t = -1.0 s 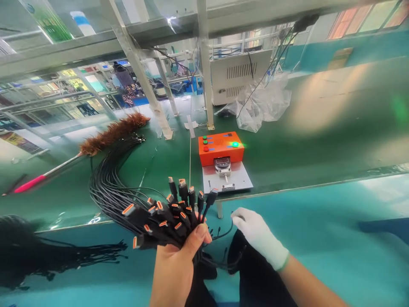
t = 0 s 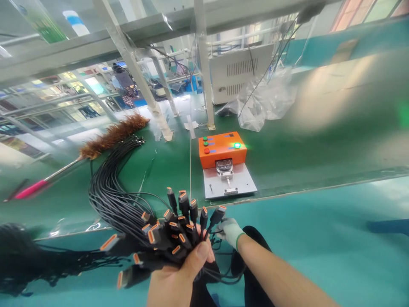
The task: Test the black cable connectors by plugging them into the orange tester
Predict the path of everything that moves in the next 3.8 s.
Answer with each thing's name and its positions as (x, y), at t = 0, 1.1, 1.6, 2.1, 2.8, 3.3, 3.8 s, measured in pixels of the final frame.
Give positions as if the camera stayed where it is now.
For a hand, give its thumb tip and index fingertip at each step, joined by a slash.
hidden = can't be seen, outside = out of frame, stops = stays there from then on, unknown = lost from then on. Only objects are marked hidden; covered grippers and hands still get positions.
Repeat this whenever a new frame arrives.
bundle of black cables: (169, 240) (175, 241) (179, 240) (182, 240) (171, 238) (182, 232) (190, 228)

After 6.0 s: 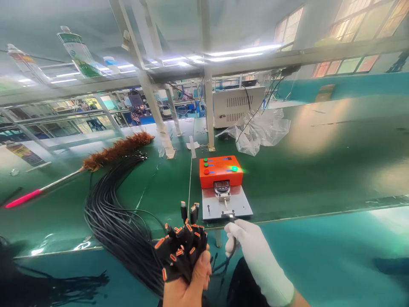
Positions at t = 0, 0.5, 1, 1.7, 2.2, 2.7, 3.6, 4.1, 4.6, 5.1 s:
bundle of black cables: (183, 250) (184, 250) (190, 243) (183, 255) (186, 248) (188, 242) (179, 249) (178, 254) (186, 241) (200, 242)
black cable: hidden hidden hidden (234, 237) (231, 236) (234, 247) hidden hidden hidden hidden
black cable: hidden hidden hidden hidden hidden hidden (239, 244) (232, 238) (232, 238) hidden
left hand: (207, 251)/(208, 252) (208, 245)/(210, 271) (208, 251)/(211, 271) (206, 254)/(209, 248) unknown
right hand: (229, 224)/(229, 236) (226, 219)/(223, 226) (239, 227)/(242, 232) (232, 222)/(229, 231) (229, 218)/(225, 226) (233, 234)/(230, 242) (232, 226)/(226, 236) (227, 220)/(223, 229) (227, 226)/(225, 233) (220, 235)/(213, 237)

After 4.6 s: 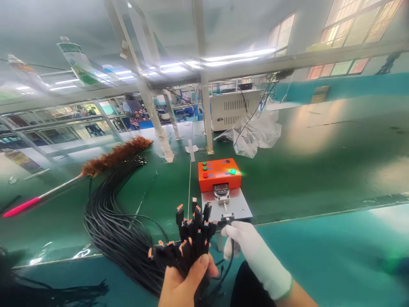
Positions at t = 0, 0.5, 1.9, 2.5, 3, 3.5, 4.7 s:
bundle of black cables: (187, 246) (201, 247) (182, 249) (182, 251) (176, 252) hidden (173, 252)
left hand: (206, 253)/(209, 258) (217, 258)/(214, 244) (208, 250)/(204, 246) (205, 251)/(205, 249) (203, 251)/(203, 247) unknown
right hand: (228, 229)/(226, 237) (221, 239)/(213, 241) (225, 222)/(223, 233) (233, 229)/(228, 244) (229, 223)/(225, 234) stops

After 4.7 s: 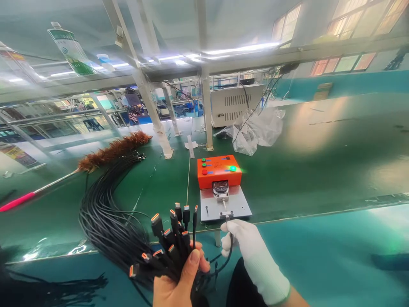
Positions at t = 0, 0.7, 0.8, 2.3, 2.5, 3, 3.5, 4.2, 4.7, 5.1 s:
bundle of black cables: (169, 252) (173, 251) (184, 248) (172, 253) (185, 245) (188, 248) (186, 249) stops
black cable: hidden hidden hidden (231, 240) (235, 255) (233, 243) (231, 241) (231, 245) (233, 241) (231, 238)
left hand: (199, 250)/(196, 248) (199, 250)/(201, 251) (203, 252)/(206, 255) (199, 251)/(201, 242) (204, 250)/(206, 245) (206, 253)/(208, 250) (205, 255)/(208, 255) (206, 252)/(208, 249) (205, 256)/(207, 251) (205, 256)/(207, 250)
right hand: (228, 221)/(223, 230) (229, 226)/(226, 233) (234, 230)/(233, 225) (226, 226)/(224, 235) (229, 240)/(227, 251) (225, 229)/(234, 236) (224, 223)/(229, 232) (224, 234)/(231, 237) (228, 224)/(224, 232) (227, 220)/(222, 227)

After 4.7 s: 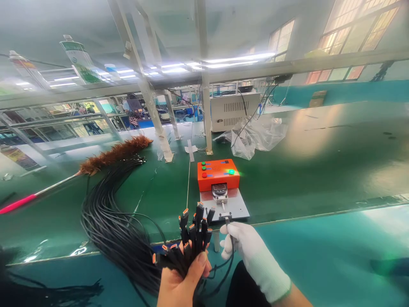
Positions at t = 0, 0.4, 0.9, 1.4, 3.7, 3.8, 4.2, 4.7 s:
bundle of black cables: (187, 247) (187, 248) (185, 246) (199, 246) hidden (178, 247) (195, 245) (177, 247)
black cable: hidden hidden hidden hidden hidden hidden (215, 237) (230, 240)
left hand: (206, 252)/(207, 249) (206, 252)/(207, 248) (204, 250)/(206, 244) (216, 253)/(214, 248) unknown
right hand: (227, 225)/(223, 232) (226, 220)/(221, 228) (225, 219)/(221, 227) (218, 243)/(212, 236) (222, 221)/(220, 226) (223, 224)/(221, 231) (220, 241)/(212, 235) (226, 224)/(223, 233)

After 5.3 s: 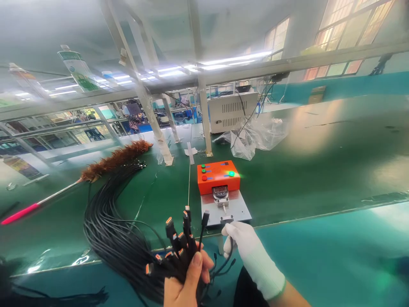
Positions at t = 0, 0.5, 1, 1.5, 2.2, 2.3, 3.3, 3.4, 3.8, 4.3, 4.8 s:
bundle of black cables: (178, 253) (192, 253) (186, 256) (191, 250) (179, 252) (179, 252) (190, 251) (195, 251) (177, 258) (177, 258) (189, 252)
black cable: hidden hidden hidden hidden hidden hidden hidden hidden (233, 245) (232, 241) (246, 243)
left hand: (201, 253)/(200, 247) (212, 256)/(213, 254) (206, 257)/(209, 247) (210, 252)/(211, 252) (199, 252)/(203, 251) (200, 251)/(204, 249) (207, 252)/(211, 253) (210, 254)/(215, 256) (198, 251)/(200, 249) (199, 254)/(203, 249) (207, 255)/(211, 252)
right hand: (227, 227)/(225, 237) (228, 225)/(227, 242) (227, 224)/(225, 237) (228, 230)/(228, 246) (232, 231)/(227, 244) (231, 230)/(226, 242) (238, 236)/(237, 222) (235, 235)/(230, 221) (229, 230)/(228, 241) (228, 224)/(225, 233) (242, 235)/(243, 233)

